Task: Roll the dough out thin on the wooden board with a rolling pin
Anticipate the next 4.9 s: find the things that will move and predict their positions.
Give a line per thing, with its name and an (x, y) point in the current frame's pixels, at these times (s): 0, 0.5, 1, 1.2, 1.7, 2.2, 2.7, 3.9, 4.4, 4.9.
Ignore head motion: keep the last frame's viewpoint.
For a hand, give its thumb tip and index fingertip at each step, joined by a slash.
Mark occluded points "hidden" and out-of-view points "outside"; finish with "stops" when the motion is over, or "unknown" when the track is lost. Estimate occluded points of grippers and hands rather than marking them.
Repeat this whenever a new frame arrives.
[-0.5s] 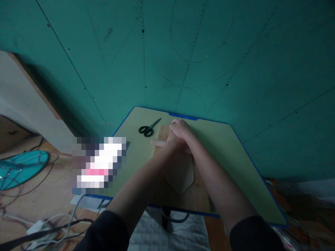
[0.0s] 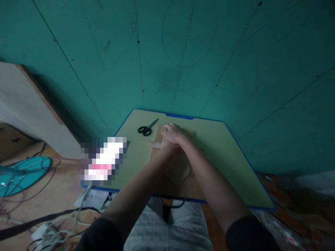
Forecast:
wooden rolling pin: (171, 147) (169, 158) (170, 161) (170, 164) (170, 159) (170, 152) (171, 147) (170, 163) (177, 166) (175, 158)
left hand: (183, 131)/(179, 127) (189, 161)/(181, 145) (166, 146)/(167, 145) (168, 157)/(166, 147) (173, 151)/(170, 142) (173, 138)/(169, 135) (173, 127)/(170, 127) (171, 153)/(168, 147) (162, 161)/(161, 155) (164, 144)/(162, 141)
right hand: (162, 131)/(163, 131) (174, 142)/(170, 136) (180, 154)/(181, 142) (178, 159)/(180, 146) (179, 149)/(179, 141) (182, 136)/(181, 134) (183, 125)/(182, 125) (178, 150)/(177, 146) (169, 160)/(169, 155) (170, 146)/(169, 140)

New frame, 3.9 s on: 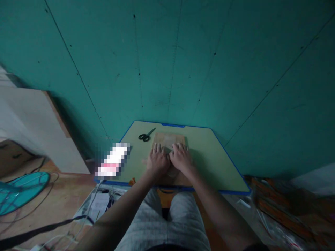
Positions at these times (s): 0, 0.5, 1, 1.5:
wooden rolling pin: (166, 163) (172, 164) (171, 159) (169, 155)
left hand: (166, 154)/(164, 150) (160, 160)/(159, 156) (161, 147)/(159, 146) (162, 140)/(160, 139)
right hand: (172, 151)/(172, 149) (165, 159)/(165, 156) (166, 149)/(165, 145) (168, 142)/(166, 139)

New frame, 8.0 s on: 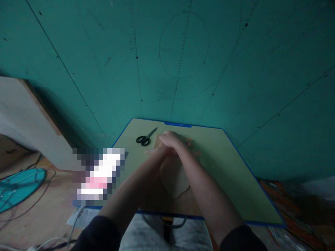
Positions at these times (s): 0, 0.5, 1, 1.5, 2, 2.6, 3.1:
wooden rolling pin: (173, 153) (174, 156) (171, 165) (174, 167) (175, 169) (174, 159) (176, 155)
right hand: (160, 137)/(162, 139) (162, 145)/(163, 145) (164, 152)/(165, 152) (183, 163)/(184, 156) (184, 163)/(185, 158) (186, 148)/(186, 152) (185, 140)/(186, 143)

